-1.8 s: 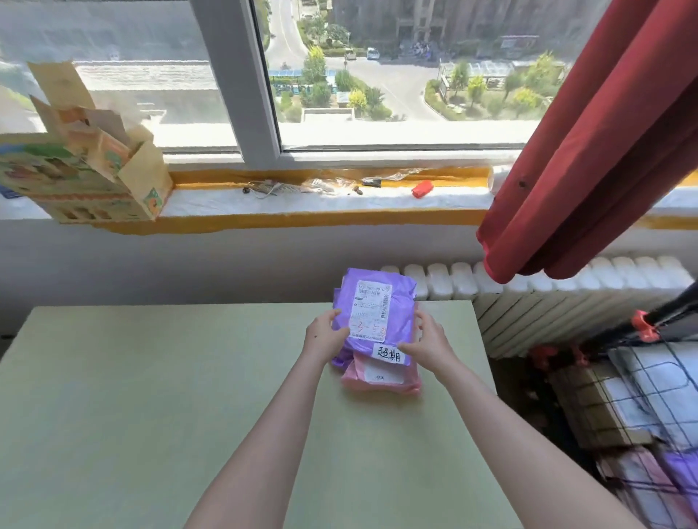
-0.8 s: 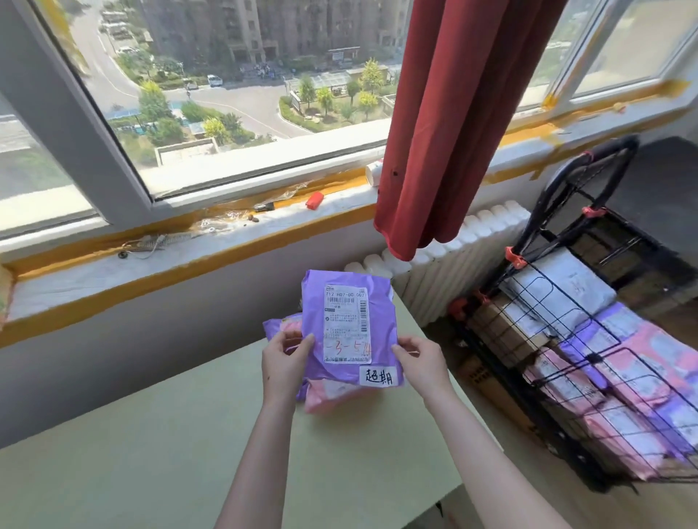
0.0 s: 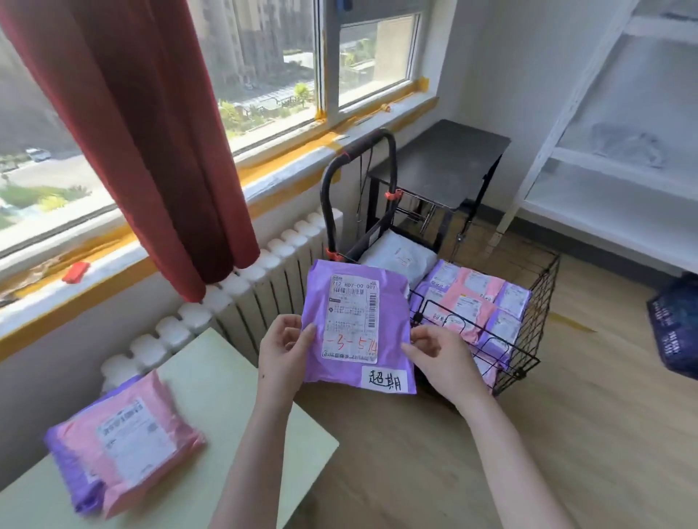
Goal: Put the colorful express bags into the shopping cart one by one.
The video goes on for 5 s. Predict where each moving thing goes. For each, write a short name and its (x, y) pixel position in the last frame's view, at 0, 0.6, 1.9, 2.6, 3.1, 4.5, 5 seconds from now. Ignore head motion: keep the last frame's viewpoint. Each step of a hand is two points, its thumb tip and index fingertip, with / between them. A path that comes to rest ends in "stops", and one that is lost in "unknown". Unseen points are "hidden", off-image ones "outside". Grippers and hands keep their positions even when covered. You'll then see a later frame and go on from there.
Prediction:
purple express bag with red handwriting: (358, 325) (454, 295) (452, 276) (439, 292) (441, 287) (434, 288) (434, 288)
left hand: (312, 325)/(307, 331) (430, 289)/(434, 280) (429, 250)/(431, 250) (423, 275)/(423, 275) (425, 270)/(425, 269) (455, 166)/(458, 168) (410, 178)/(412, 180)
right hand: (401, 346)/(402, 345) (509, 316)/(514, 316) (479, 266)/(480, 266) (464, 286)/(461, 285) (461, 276)/(470, 276) (478, 169)/(474, 173) (438, 178)/(434, 181)

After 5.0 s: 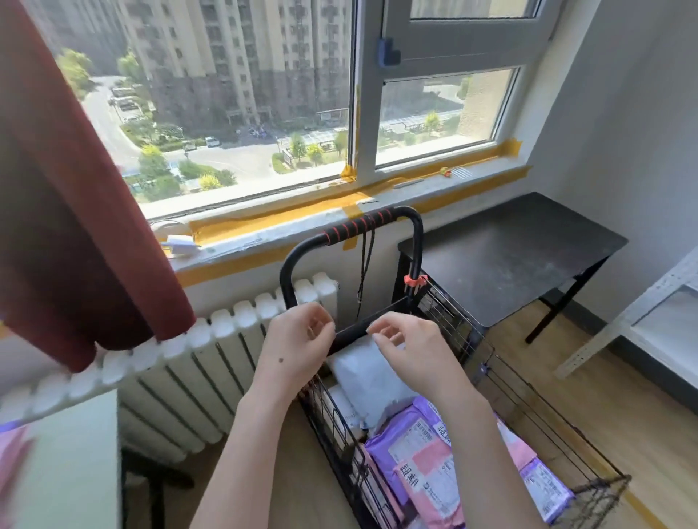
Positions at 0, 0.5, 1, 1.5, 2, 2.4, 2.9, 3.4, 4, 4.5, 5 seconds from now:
pink express bag: (9, 464) (9, 464) (9, 464) (9, 464) (9, 464) outside (17, 505) outside (13, 415) (55, 413) outside
left hand: (329, 323)/(332, 327) (81, 459)/(81, 465) outside outside outside outside outside outside outside outside outside
right hand: (377, 335)/(369, 337) (167, 437)/(153, 441) outside outside outside outside outside/(9, 501) outside outside outside outside

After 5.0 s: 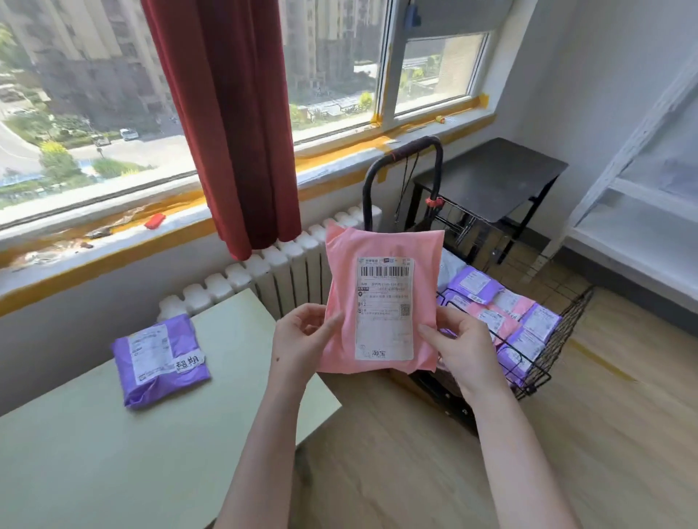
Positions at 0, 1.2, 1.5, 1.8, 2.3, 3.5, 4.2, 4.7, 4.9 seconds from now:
pink express bag: (382, 302) (529, 262) (512, 283) (506, 292) (511, 297) (508, 297) (502, 300) stops
left hand: (343, 313)/(339, 317) (484, 246)/(484, 257) (474, 267)/(472, 275) (476, 278)/(476, 283) (492, 278)/(493, 283) (485, 283)/(484, 281) (522, 219)/(521, 219) (488, 171)/(490, 171) (465, 169)/(468, 168)
right hand: (417, 327)/(415, 309) (557, 288)/(564, 281) (537, 302)/(546, 295) (529, 308)/(537, 298) (534, 313)/(535, 307) (521, 309)/(530, 308) (547, 232)/(547, 224) (524, 181)/(521, 179) (507, 177)/(505, 176)

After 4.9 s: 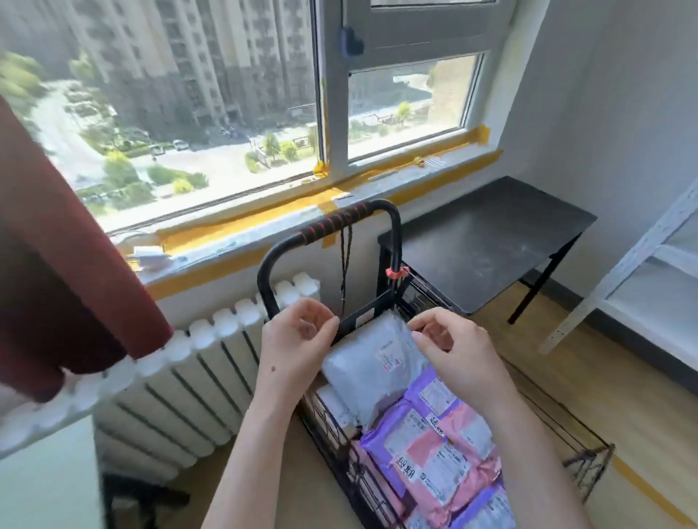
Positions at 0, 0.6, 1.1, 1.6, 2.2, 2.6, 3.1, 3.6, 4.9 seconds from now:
left hand: (336, 319)/(335, 323) outside outside outside outside outside outside outside outside
right hand: (416, 334)/(409, 335) outside outside outside outside outside outside outside outside

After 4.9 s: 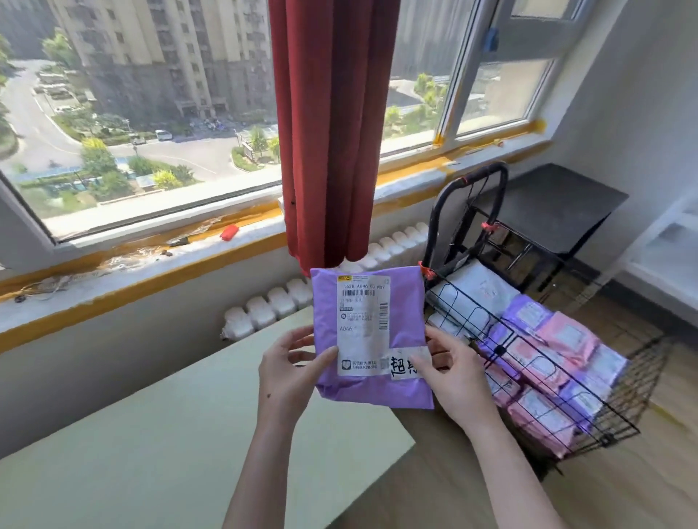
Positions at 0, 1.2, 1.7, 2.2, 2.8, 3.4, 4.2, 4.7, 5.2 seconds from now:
purple express bag with yellow-marked label: (371, 336) (596, 355) (575, 322) (598, 287) (582, 287) (524, 315) (513, 331) stops
left hand: (335, 351)/(321, 329) (558, 346)/(549, 322) (545, 310)/(533, 295) (576, 278)/(562, 267) (562, 274)/(553, 269) (517, 307)/(502, 304) (528, 343)/(538, 328) (525, 352)/(532, 334) (523, 353)/(539, 332)
right hand: (411, 353)/(412, 328) (637, 399)/(660, 379) (611, 353)/(630, 337) (630, 308)/(643, 296) (609, 304)/(616, 299) (541, 332)/(541, 326) (535, 350)/(556, 334) (531, 361)/(551, 340) (539, 369)/(551, 366)

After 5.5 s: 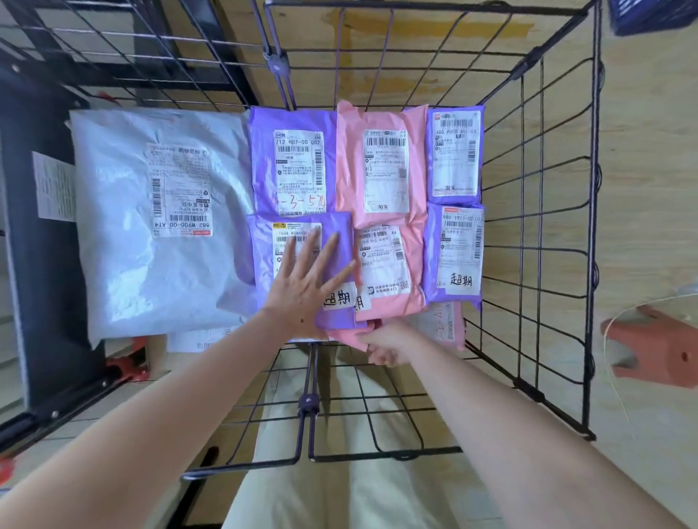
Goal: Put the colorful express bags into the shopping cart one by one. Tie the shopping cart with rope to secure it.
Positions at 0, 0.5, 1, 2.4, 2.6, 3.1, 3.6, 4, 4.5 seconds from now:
left hand: (333, 337)/(351, 255) (320, 329)/(353, 251) (351, 305)/(340, 226) (204, 273)/(229, 278) unknown
right hand: (357, 340)/(370, 346) (375, 327)/(373, 329) (414, 287)/(421, 283) (337, 279)/(312, 247) (147, 345)/(94, 311) unknown

